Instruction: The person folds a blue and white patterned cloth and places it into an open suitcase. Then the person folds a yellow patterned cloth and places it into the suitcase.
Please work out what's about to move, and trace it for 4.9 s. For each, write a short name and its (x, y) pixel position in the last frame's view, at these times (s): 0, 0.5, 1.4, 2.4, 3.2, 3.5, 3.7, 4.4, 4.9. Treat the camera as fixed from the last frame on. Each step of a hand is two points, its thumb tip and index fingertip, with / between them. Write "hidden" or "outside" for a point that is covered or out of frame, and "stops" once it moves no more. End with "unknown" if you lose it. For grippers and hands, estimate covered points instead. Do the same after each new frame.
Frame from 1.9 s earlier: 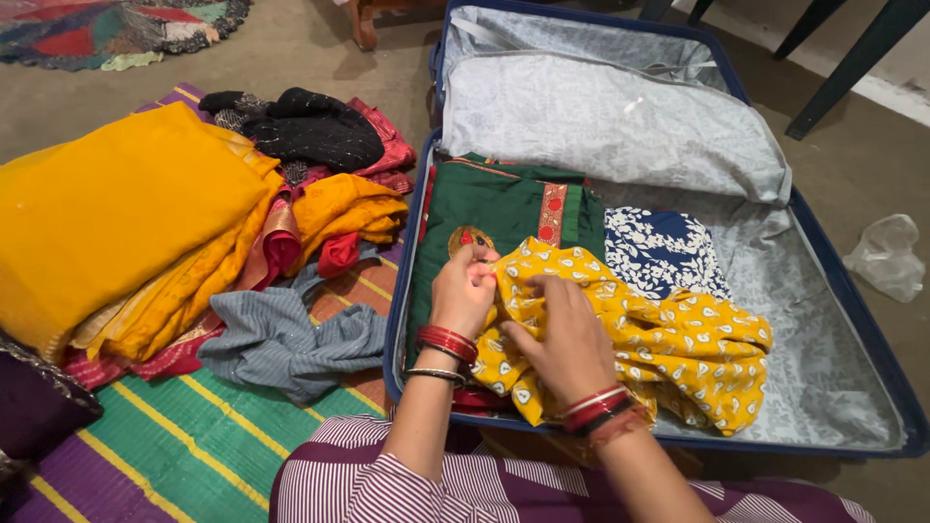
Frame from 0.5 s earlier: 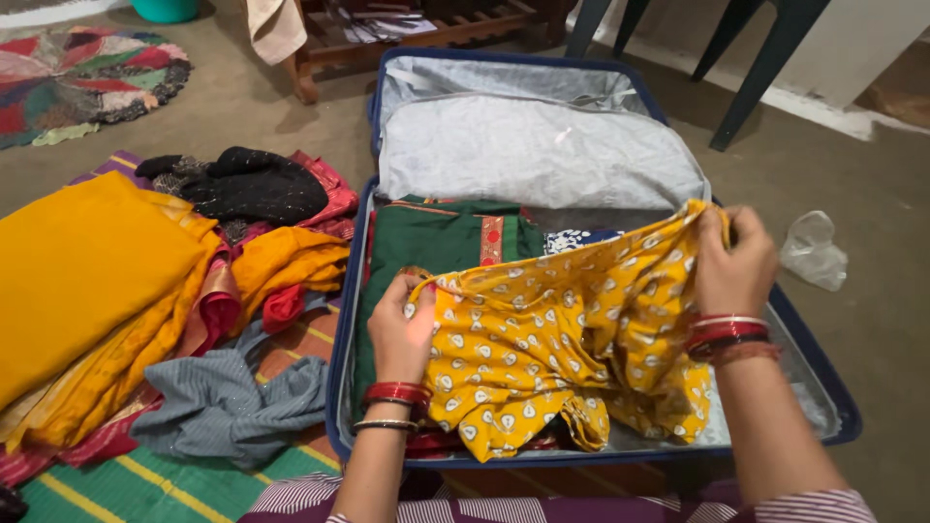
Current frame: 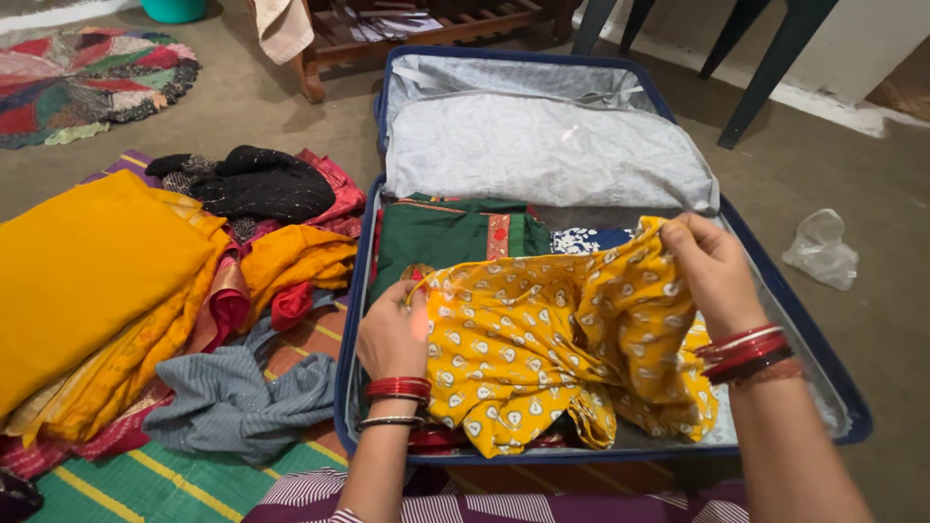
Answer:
yellow cloth with white pattern: (559, 334) (652, 292) (634, 347) (657, 344) (652, 350) (607, 349) (586, 351) (540, 357) (548, 348)
left hand: (418, 292)/(411, 287) (624, 149)/(621, 145) (605, 332)/(588, 315) (663, 329)/(660, 320) (627, 338)/(618, 323) (517, 314)/(513, 308) (461, 341)/(460, 335) (418, 365)/(422, 361) (416, 364)/(422, 355)
right hand: (669, 225)/(662, 243) (711, 300)/(669, 282) (651, 349)/(647, 335) (659, 350)/(657, 344) (644, 371)/(646, 350) (663, 377)/(647, 347) (651, 377)/(639, 350) (530, 267)/(522, 251) (600, 247)/(609, 235)

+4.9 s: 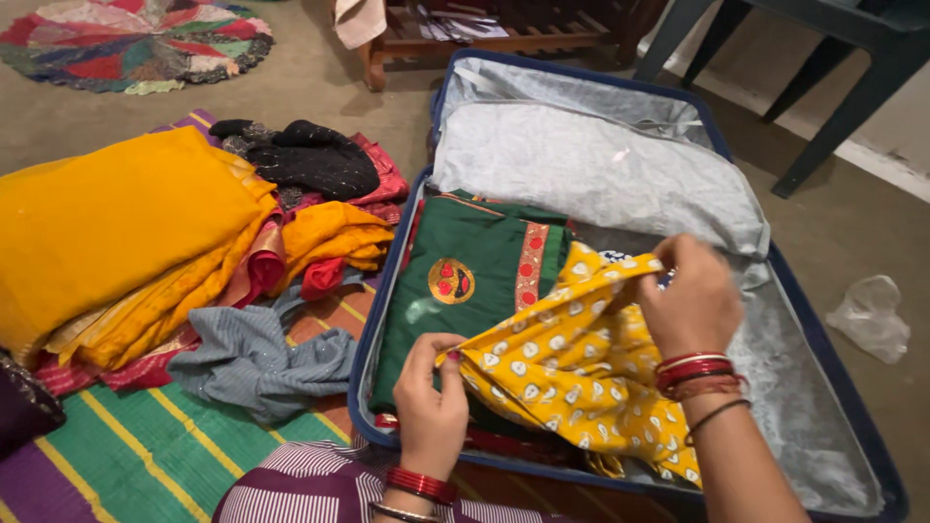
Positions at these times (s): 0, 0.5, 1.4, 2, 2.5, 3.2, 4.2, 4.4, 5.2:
yellow cloth with white pattern: (584, 363) (586, 322) (585, 363) (578, 349) (581, 352) (576, 355) (601, 367) (582, 370) (603, 396)
left hand: (450, 354)/(456, 346) (441, 353)/(449, 347) (424, 314)/(423, 305) (415, 315)/(401, 304) (417, 316)/(401, 303) (420, 331)/(391, 308) (448, 327)/(449, 325) (431, 344)/(431, 327) (560, 379)/(557, 372)
right hand: (651, 271)/(663, 261) (659, 218)/(665, 201) (667, 362)/(678, 344) (583, 396)/(611, 370) (596, 419)/(585, 416) (569, 406)/(579, 397) (729, 298)/(726, 287) (681, 296)/(682, 293) (660, 379)/(649, 360)

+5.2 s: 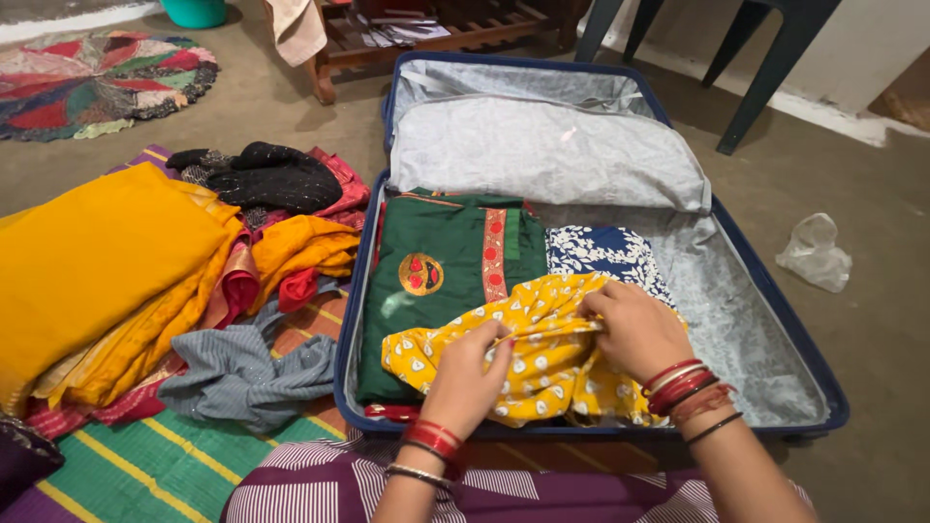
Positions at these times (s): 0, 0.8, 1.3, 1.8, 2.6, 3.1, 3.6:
yellow cloth with white pattern: (549, 353) (547, 351) (537, 357) (544, 350) (563, 339) (578, 336) (587, 339)
left hand: (508, 344)/(505, 338) (458, 339)/(456, 333) (476, 351)/(479, 340) (460, 340)/(459, 332) (492, 357)/(480, 341) (498, 357)/(487, 346) (491, 343)/(482, 331)
right hand: (599, 330)/(588, 315) (653, 350)/(641, 328) (550, 341)/(534, 333) (638, 330)/(643, 311) (710, 262)/(699, 263) (770, 252)/(767, 252) (776, 263)/(772, 265)

